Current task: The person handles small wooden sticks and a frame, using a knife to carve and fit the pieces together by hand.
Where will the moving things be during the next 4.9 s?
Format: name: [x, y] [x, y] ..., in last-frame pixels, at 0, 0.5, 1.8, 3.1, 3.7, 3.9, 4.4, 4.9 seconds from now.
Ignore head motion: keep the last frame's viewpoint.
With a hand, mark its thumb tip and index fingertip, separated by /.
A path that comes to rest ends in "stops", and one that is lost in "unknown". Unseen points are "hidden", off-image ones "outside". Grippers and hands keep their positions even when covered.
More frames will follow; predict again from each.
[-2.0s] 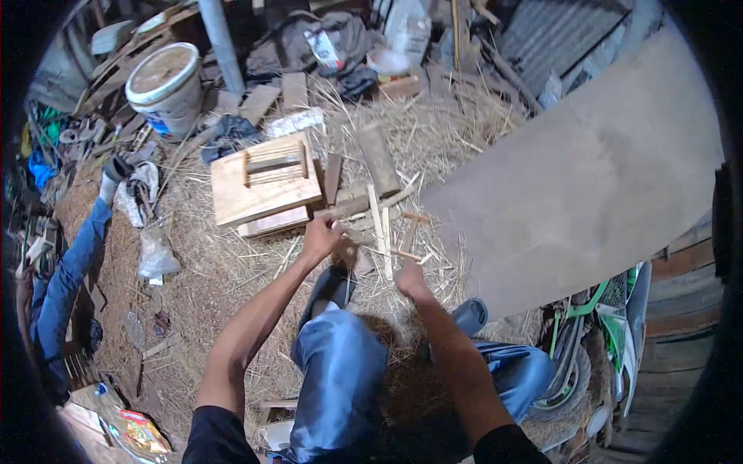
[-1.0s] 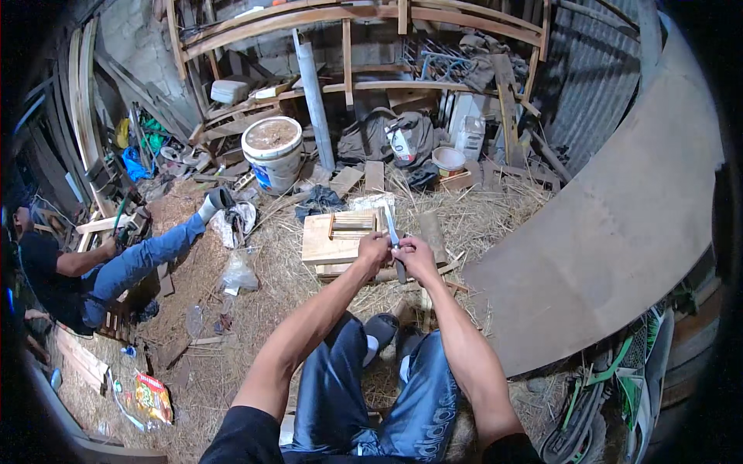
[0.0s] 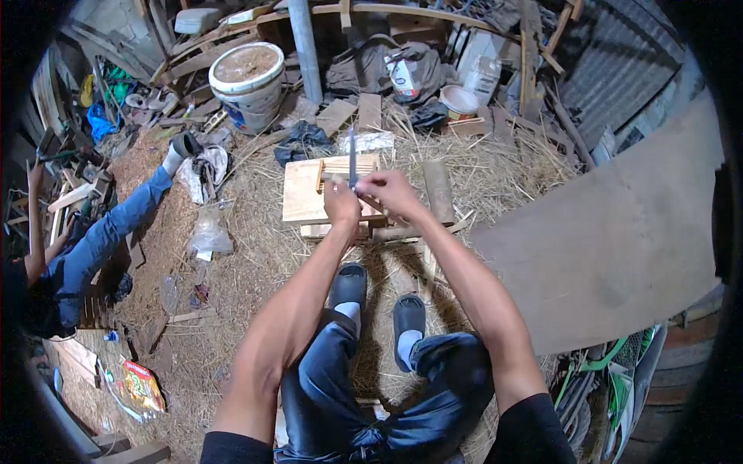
knife with dark handle: [353, 168] [356, 181] [366, 178] [349, 164] [348, 179] [349, 179] stops
flat brown wooden plank: [399, 202] [397, 201] [394, 158] [387, 150] [379, 152] [380, 153] [387, 156] [388, 156]
narrow bamboo stick: [368, 200] hidden hidden [348, 201] [345, 205] stops
left hand: [342, 180]/[341, 184] [340, 179]/[340, 178] [356, 187]/[350, 179] [342, 185]/[344, 180] [339, 193]/[343, 194] stops
right hand: [365, 185]/[364, 188] [392, 211]/[397, 212] [362, 191]/[366, 191] [355, 191]/[360, 188] [350, 193]/[356, 191] [349, 194]/[355, 193] [352, 193]/[357, 188] [352, 192]/[358, 187]

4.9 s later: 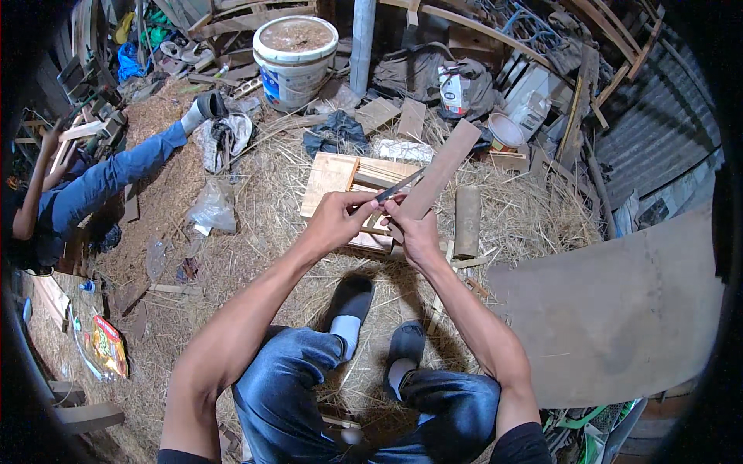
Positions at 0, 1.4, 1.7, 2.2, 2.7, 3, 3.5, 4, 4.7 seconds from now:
knife with dark handle: [395, 189] [396, 185] [396, 188] [390, 189] [394, 186] [390, 193] [385, 202] [293, 182] [384, 178]
flat brown wooden plank: [440, 173] [440, 172] [437, 171] [496, 106] [446, 144] [409, 202] [418, 206] [364, 221] [372, 282]
narrow bamboo stick: [375, 217] [375, 216] [375, 215] [374, 212] [375, 209] [379, 209] [383, 209] [299, 188] [373, 198]
left hand: [377, 205]/[376, 201] [378, 203]/[378, 195] [371, 206]/[371, 203] [369, 203]/[370, 198] [364, 204]/[368, 198] [366, 211]/[367, 209] [363, 219]/[364, 218] [291, 194]/[290, 191] [377, 189]/[390, 196]
right hand: [388, 203]/[393, 198] [390, 201]/[392, 198] [389, 200]/[392, 199] [489, 155]/[485, 156] [453, 199]/[461, 185] [434, 227]/[439, 215] [425, 225]/[432, 208] [393, 237]/[397, 221] [379, 181]/[360, 199]

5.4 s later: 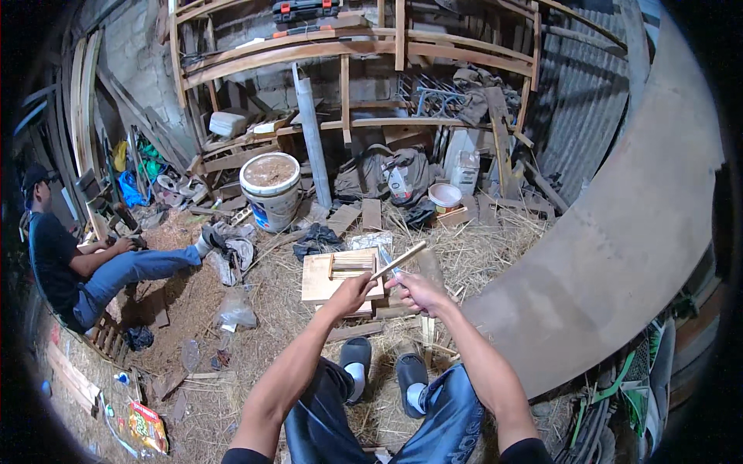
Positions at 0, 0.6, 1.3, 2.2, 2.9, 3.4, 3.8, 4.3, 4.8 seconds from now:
knife with dark handle: [391, 266] [393, 251] [388, 260] [425, 271] [400, 258] [380, 248] [351, 259] [363, 251] [418, 237]
narrow bamboo stick: [398, 261] [401, 247] [392, 249] [424, 270] [400, 246] [362, 261] [322, 272] [331, 273] [325, 282]
thin bamboo sliver: hidden hidden hidden hidden hidden hidden [340, 266] [349, 262] [392, 221]
left hand: [375, 282]/[369, 284] [376, 268]/[369, 271] [376, 263]/[376, 260] [419, 291]/[409, 296] [396, 270]/[390, 281] [361, 267]/[360, 280] [321, 286]/[318, 285] [336, 278]/[333, 280] [383, 249]/[388, 254]
right hand: [398, 273]/[389, 287] [398, 263]/[398, 270] [398, 268]/[401, 273] [446, 277]/[448, 279] [468, 271]/[471, 279] [365, 267]/[366, 270] [338, 271]/[341, 272] [347, 264]/[351, 266] [399, 235]/[402, 241]

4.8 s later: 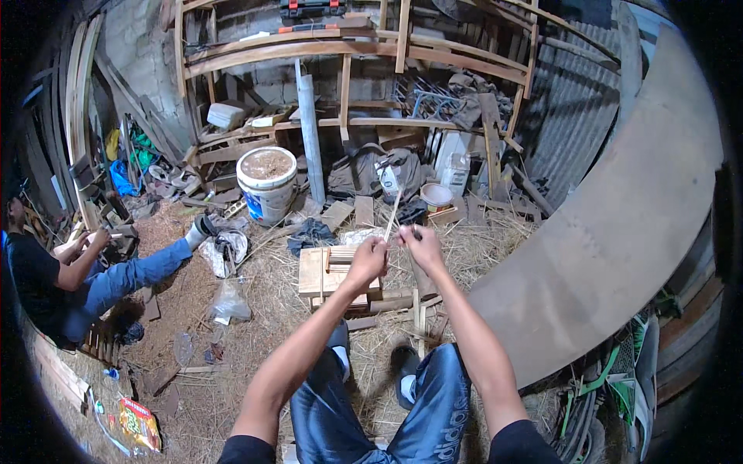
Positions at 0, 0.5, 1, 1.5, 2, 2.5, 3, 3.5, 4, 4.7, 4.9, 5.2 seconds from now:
knife with dark handle: [416, 233] [389, 262] [394, 263] [398, 264] [417, 273] [435, 282] [435, 288] [435, 294] [432, 292] [429, 290] [405, 272] [361, 273]
thin bamboo sliver: [392, 217] [410, 252] [421, 259] [422, 246] [410, 249] [393, 243] [350, 232] [385, 279] [384, 323] [345, 274] [318, 266] [324, 273]
wide pale bamboo strip: [417, 311] [417, 311] [417, 311] [417, 311] [417, 311] [417, 311] [417, 311] [417, 311] [411, 314] [412, 279] [387, 264] [345, 268]
left hand: [384, 243]/[388, 248] [393, 270]/[396, 277] [396, 279]/[401, 284] [404, 269]/[405, 278] [395, 269]/[395, 277] [383, 264]/[382, 269] [348, 257]/[347, 261] [378, 293]/[377, 292] [385, 328]/[382, 328] [347, 283]/[345, 284] [321, 281]/[315, 281] [319, 292]/[315, 291]
right hand: [399, 230]/[400, 236] [406, 271]/[411, 272] [458, 276]/[461, 280] [420, 271]/[421, 274] [454, 276]/[460, 283] [440, 278]/[441, 285] [429, 290]/[436, 296] [431, 296]/[435, 304] [412, 336]/[420, 336] [419, 298]/[420, 301] [395, 282]/[397, 286] [354, 285]/[358, 288]

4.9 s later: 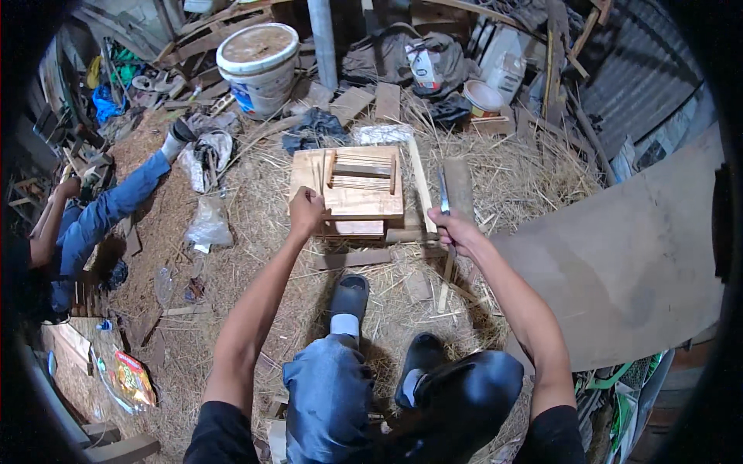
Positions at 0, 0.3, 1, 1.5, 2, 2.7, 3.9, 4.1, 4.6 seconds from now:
knife with dark handle: [445, 200] [382, 193] [436, 203] [469, 209] [434, 224] [322, 226] [356, 162] [335, 148] [361, 150]
flat brown wooden plank: [353, 259] [353, 259] [353, 259] [353, 259] [353, 259] [340, 258] [384, 179] [389, 185] [392, 184]
narrow bamboo stick: [312, 177] [317, 190] [372, 204] [429, 216] [411, 202] hidden hidden [355, 178] [361, 178]
thin bamboo sliver: [322, 176] [330, 184] [363, 207] hidden hidden hidden hidden hidden hidden
wide pale bamboo strip: [421, 184] [360, 184] [428, 216] [441, 236] [437, 228] [430, 215] stops
left hand: [324, 197]/[316, 197] [322, 210]/[317, 208] [370, 220]/[368, 216] [418, 239]/[417, 238] [411, 201]/[410, 201] [315, 238]/[320, 247] [351, 181]/[343, 177] [333, 172]/[336, 167] [345, 175]/[348, 166]
right hand: [430, 212]/[430, 217] [370, 210]/[375, 214] [426, 217]/[431, 226] [449, 212]/[452, 219] [433, 206]/[423, 215] [361, 257]/[359, 253] [360, 193]/[357, 190] stops

